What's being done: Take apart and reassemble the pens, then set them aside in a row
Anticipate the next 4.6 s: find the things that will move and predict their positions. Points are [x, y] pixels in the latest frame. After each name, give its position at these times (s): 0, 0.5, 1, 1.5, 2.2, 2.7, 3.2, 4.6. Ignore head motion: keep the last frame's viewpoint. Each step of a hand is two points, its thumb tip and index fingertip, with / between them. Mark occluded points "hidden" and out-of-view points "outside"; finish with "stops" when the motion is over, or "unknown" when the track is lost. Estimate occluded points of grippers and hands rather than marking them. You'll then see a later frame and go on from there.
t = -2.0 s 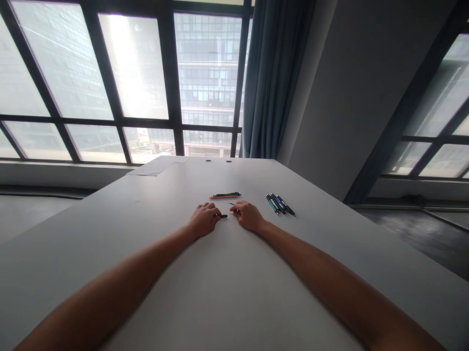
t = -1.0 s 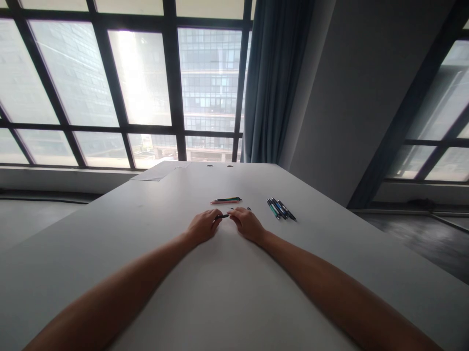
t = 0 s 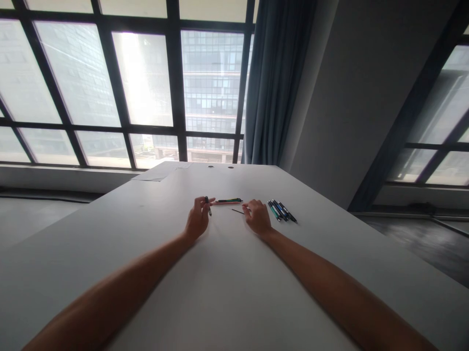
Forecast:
black pen: [208, 206] [212, 209] [214, 214] [216, 214] [220, 216] [221, 218] [217, 219] [217, 219]
left hand: [209, 204]/[209, 201] [215, 209]/[216, 207] [214, 215]/[217, 214] [213, 215]/[216, 214] [218, 216]/[220, 216] [220, 218]/[222, 219] [221, 221]/[220, 219] [215, 221]/[220, 221]
right hand: [244, 207]/[242, 208] [244, 214]/[244, 216] [245, 213]/[242, 214] [243, 212]/[241, 214] [232, 217]/[233, 217] [233, 217]/[233, 220] [250, 207]/[246, 206] [236, 217]/[234, 221]

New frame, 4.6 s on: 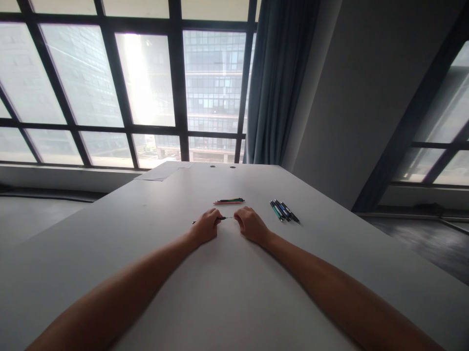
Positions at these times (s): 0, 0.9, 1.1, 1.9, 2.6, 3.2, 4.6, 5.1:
small pen tip cone: hidden hidden hidden [252, 210] [249, 213] [246, 214] [231, 219] hidden
right hand: [238, 217]/[235, 221] [238, 217]/[234, 219] [237, 217]/[234, 220] [234, 220]/[231, 221] [249, 210]/[247, 205] [247, 214]/[243, 214] [232, 218]/[228, 220] [230, 217]/[230, 222]

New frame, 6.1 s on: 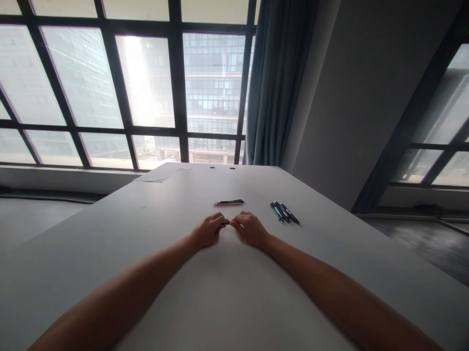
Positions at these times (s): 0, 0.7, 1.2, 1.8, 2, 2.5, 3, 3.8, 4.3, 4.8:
black pen: [225, 223] [226, 223] [226, 223] [232, 216] [230, 218] [245, 217] [247, 219] [280, 185] [284, 189] [277, 190]
left hand: [225, 225]/[230, 225] [224, 224]/[230, 224] [224, 225]/[229, 225] [222, 220]/[227, 216] [225, 222]/[228, 217] [221, 224]/[222, 216] [219, 222]/[220, 222] stops
right hand: [230, 223]/[230, 226] [231, 223]/[233, 224] [231, 223]/[232, 225] [243, 212]/[241, 215] [234, 219]/[231, 212] [229, 226]/[237, 225] [229, 230]/[239, 229] [303, 161]/[282, 179] [301, 168]/[291, 181] [285, 166]/[281, 186]

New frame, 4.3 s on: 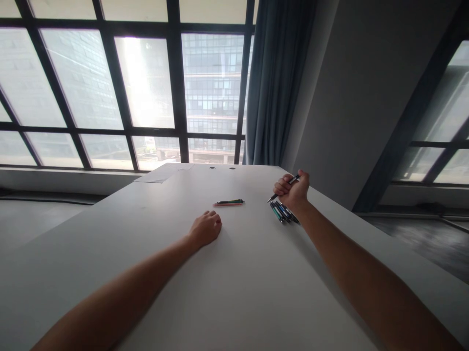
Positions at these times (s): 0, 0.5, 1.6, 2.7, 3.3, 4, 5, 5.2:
black pen: [284, 188] [276, 190] [250, 215] [240, 220] [236, 216] [233, 214] [294, 211] [294, 212]
left hand: [220, 222]/[220, 225] [220, 222]/[220, 225] [220, 223]/[221, 225] [234, 238]/[241, 227] [234, 238]/[237, 231] [231, 234]/[236, 225] [229, 231]/[230, 228] [229, 231]/[229, 229]
right hand: [301, 167]/[291, 180] [285, 166]/[281, 186] [238, 219]/[241, 219] [236, 215]/[238, 211] [237, 228]/[229, 217] [237, 223]/[228, 211] [294, 210]/[294, 209] [294, 211]/[293, 210]

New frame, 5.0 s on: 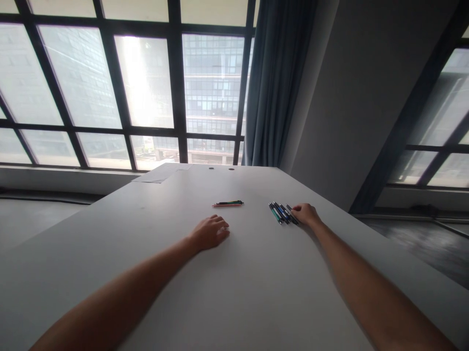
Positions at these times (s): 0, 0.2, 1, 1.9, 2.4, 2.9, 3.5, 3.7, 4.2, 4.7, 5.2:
pink pen: [227, 206] [227, 206] [227, 206] [229, 213] [230, 214] stops
left hand: [228, 232]/[229, 229] [228, 232]/[229, 230] [221, 223]/[221, 218] [210, 212]/[211, 213] [212, 213]/[214, 214] [212, 213]/[216, 214] [215, 215]/[217, 217] [215, 216]/[217, 217] [219, 217]/[217, 217] [218, 213]/[217, 217] [214, 215]/[216, 219]
right hand: [293, 212]/[292, 211] [293, 213]/[292, 212] [279, 202]/[278, 202] [244, 218]/[243, 213] [245, 216]/[244, 216] [246, 216]/[245, 217] [244, 214]/[243, 213] [245, 215]/[244, 214] [248, 214]/[246, 214] stops

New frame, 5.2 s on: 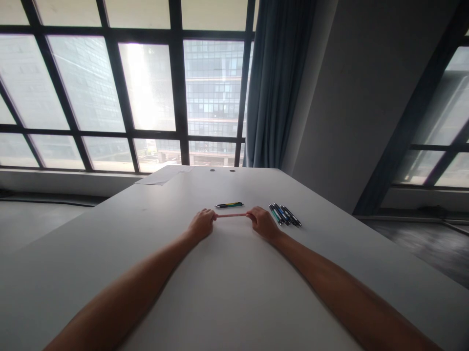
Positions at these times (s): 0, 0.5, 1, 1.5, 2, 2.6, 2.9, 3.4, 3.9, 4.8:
pink pen: [232, 215] [232, 219] [232, 219] [232, 220] [232, 219] [232, 214] [226, 213] [221, 213] [223, 214] [231, 220]
left hand: [214, 216]/[217, 220] [226, 220]/[225, 221] [226, 221]/[225, 221] [226, 221]/[225, 221] [219, 223]/[223, 222] [223, 214]/[220, 213] [222, 207]/[221, 210] [224, 209]/[223, 216] [226, 211]/[225, 216] [225, 222]/[227, 221]
right hand: [248, 213]/[246, 216] [241, 218]/[239, 220] [241, 218]/[240, 220] [241, 218]/[240, 220] [242, 217]/[241, 220] [245, 216]/[243, 217] [238, 222]/[237, 223] [229, 237]/[220, 231] [228, 238]/[220, 230] [239, 219]/[237, 220]

